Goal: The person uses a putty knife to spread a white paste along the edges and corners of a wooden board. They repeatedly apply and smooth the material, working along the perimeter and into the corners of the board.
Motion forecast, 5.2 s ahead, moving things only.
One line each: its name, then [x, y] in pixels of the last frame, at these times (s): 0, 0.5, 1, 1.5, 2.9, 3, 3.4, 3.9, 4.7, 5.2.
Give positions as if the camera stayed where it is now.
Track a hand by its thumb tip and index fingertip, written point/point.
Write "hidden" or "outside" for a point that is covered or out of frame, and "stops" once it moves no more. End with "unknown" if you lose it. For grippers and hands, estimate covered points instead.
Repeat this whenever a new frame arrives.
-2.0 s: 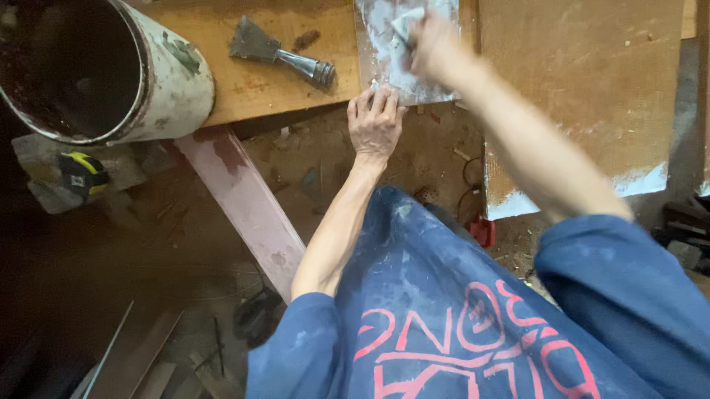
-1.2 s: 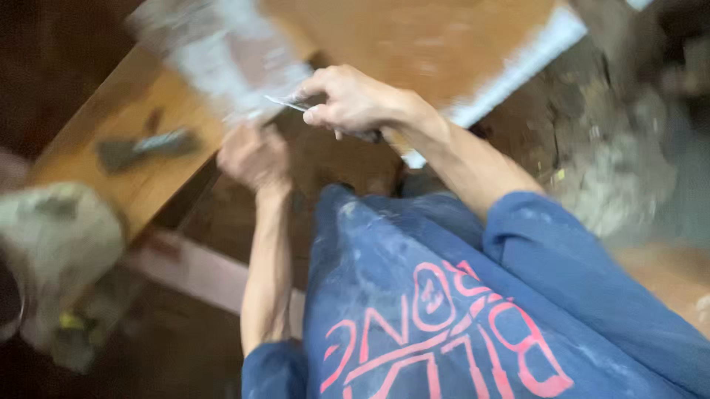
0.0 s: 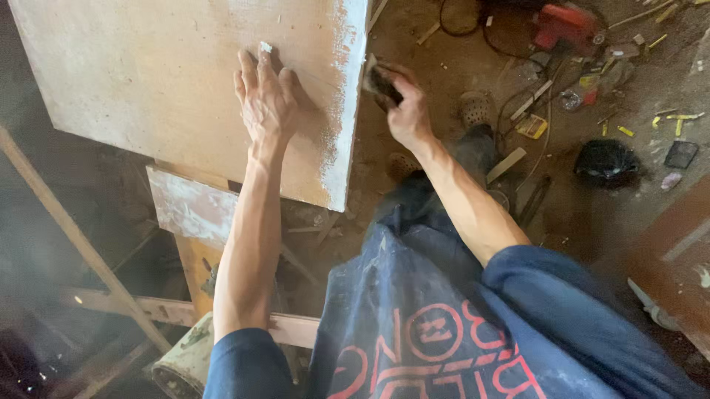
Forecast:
putty knife with dark handle: [380, 84] [377, 106] [375, 133] [373, 135] [385, 130] [388, 89] [398, 147] [311, 61] [311, 59] [316, 40]
left hand: [288, 73]/[264, 49] [287, 74]/[262, 49] [288, 70]/[264, 46] [287, 65]/[262, 42] [284, 64]/[267, 37] [286, 62]/[268, 35] [276, 74]/[264, 56] [285, 129]/[275, 121] [289, 138]/[290, 137] [280, 144]/[269, 126]
right hand: [387, 87]/[374, 70] [373, 111]/[366, 96] [375, 137]/[368, 124] [367, 139]/[361, 129] [379, 137]/[378, 117] [385, 108]/[386, 85] [403, 156]/[395, 138] [343, 44]/[307, 66] [334, 15]/[314, 41] [348, 34]/[310, 31]

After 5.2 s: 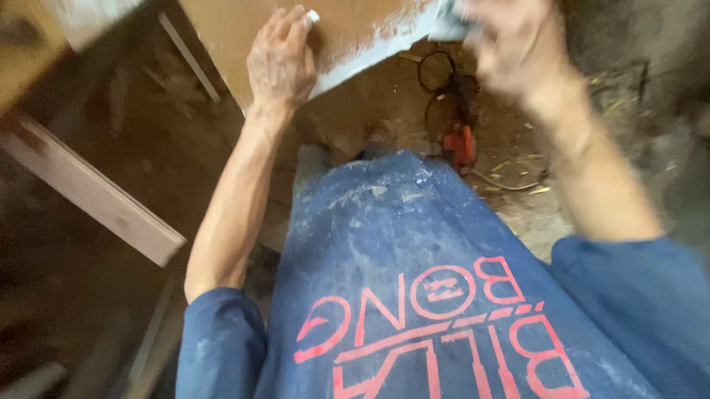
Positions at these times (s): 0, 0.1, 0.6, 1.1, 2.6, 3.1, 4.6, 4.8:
putty knife with dark handle: [455, 20] [441, 59] [391, 73] [403, 72] [461, 26] [489, 30] [474, 56] [500, 9]
left hand: [299, 44]/[307, 17] [300, 41]/[308, 12] [313, 26]/[331, 3] [321, 23]/[339, 1] [322, 14]/outside [321, 25]/outside [324, 29]/[345, 4] [322, 33]/[343, 8]
right hand: [474, 45]/[465, 11] [438, 79]/[444, 47] [385, 89]/[396, 68] [397, 77]/[414, 58] [448, 34]/[470, 20] [481, 44]/[490, 20] [457, 72]/[463, 55] [487, 6]/outside

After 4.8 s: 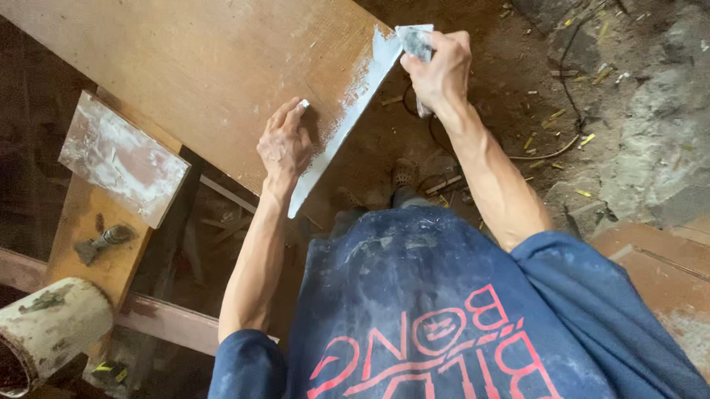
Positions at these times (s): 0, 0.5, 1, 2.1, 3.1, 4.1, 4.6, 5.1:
putty knife with dark handle: [418, 47] [400, 105] [374, 122] [377, 101] [369, 108] [355, 185] [343, 71] [321, 88]
left hand: [294, 128]/[301, 104] [289, 130]/[299, 105] [287, 121]/[300, 100] [288, 123]/[301, 99] [287, 125]/[298, 100] [286, 125]/[293, 104] [252, 163]/[248, 146] [247, 175]/[256, 171]
right hand: [406, 50]/[414, 34] [394, 123]/[400, 101] [373, 130]/[375, 116] [374, 95]/[388, 79] [371, 112]/[369, 103] [360, 204]/[355, 184] [378, 65]/[340, 65] [322, 63]/[314, 85]

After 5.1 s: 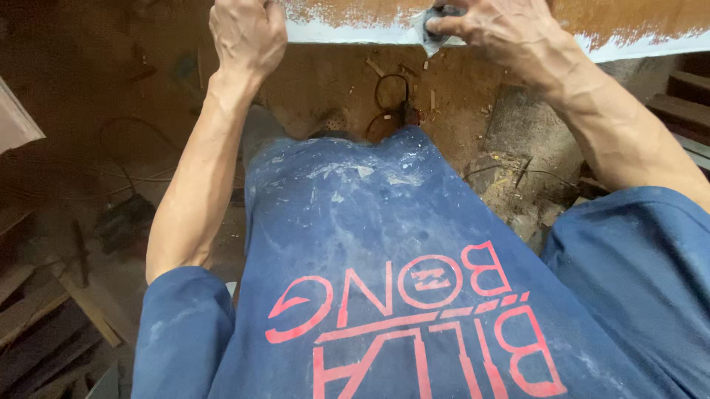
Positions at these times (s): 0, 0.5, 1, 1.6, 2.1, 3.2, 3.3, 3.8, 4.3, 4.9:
putty knife with dark handle: [435, 27] [430, 29] [440, 5] [440, 7] [369, 29] [492, 41] [455, 65] [420, 60] [408, 65] [402, 49]
left hand: outside/[273, 7] outside outside [236, 5]/outside outside outside outside outside outside outside
right hand: [466, 12]/[429, 15] [468, 24]/[425, 28] [479, 28]/[438, 6] [430, 26]/[420, 13] [399, 49]/[365, 27] [485, 72]/[486, 43] [454, 87]/[462, 60] [407, 64]/[422, 55] [396, 74]/[411, 68] [394, 56]/[405, 50]

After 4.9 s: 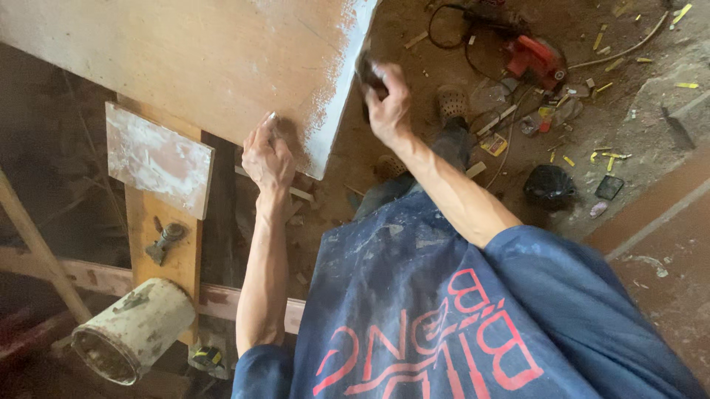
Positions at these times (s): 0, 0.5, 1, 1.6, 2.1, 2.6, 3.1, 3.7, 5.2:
putty knife with dark handle: [367, 75] [366, 81] [364, 84] [399, 25] [364, 70] [345, 107] [359, 8] [349, 66] [396, 91]
left hand: [272, 134]/[275, 116] [272, 136]/[274, 113] [277, 135]/[277, 114] [285, 169]/[277, 154] [325, 218]/[314, 205] [334, 220]/[323, 208] [328, 223]/[317, 210] [312, 230]/[300, 220] [286, 173]/[282, 157]
right hand: [369, 86]/[369, 73] [363, 87]/[365, 76] [366, 86]/[372, 70] [426, 16]/[392, 25] [388, 25]/[364, 68] [361, 76]/[350, 105] outside/[362, 10] [363, 59]/[353, 74] [398, 100]/[394, 84]

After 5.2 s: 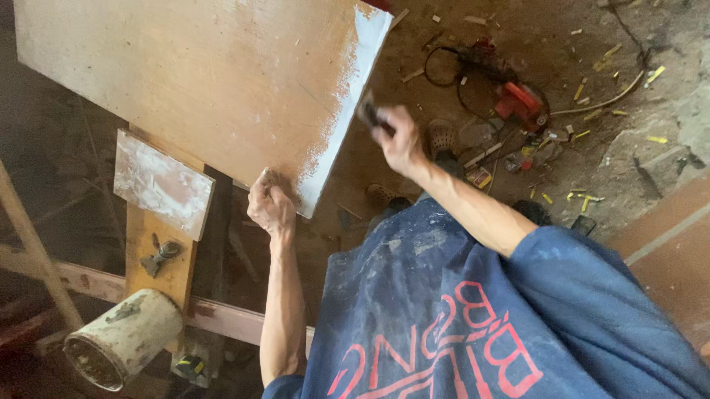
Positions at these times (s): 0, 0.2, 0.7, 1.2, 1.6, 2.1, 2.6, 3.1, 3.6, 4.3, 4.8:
putty knife with dark handle: [374, 116] [399, 85] [366, 137] [366, 155] [364, 126] [359, 146] [342, 173] [338, 199] [339, 203] [342, 196] [355, 183]
left hand: [269, 187]/[266, 172] [270, 192]/[269, 177] [269, 192]/[268, 175] [271, 178]/[272, 162] [273, 175]/[274, 158] [273, 175]/[276, 158] [274, 176]/[276, 159] [278, 177]/[279, 160] [281, 177]/[283, 160] [283, 173]/[287, 154] [286, 170]/[293, 151]
right hand: [376, 124]/[372, 110] [398, 105]/[395, 91] [369, 140]/[367, 131] [367, 165]/[366, 147] [366, 130]/[367, 112] [356, 151]/[358, 136] [343, 177]/[348, 158] [337, 203]/[342, 188] [335, 211]/[343, 196] [345, 205]/[349, 192] [353, 186]/[358, 174]

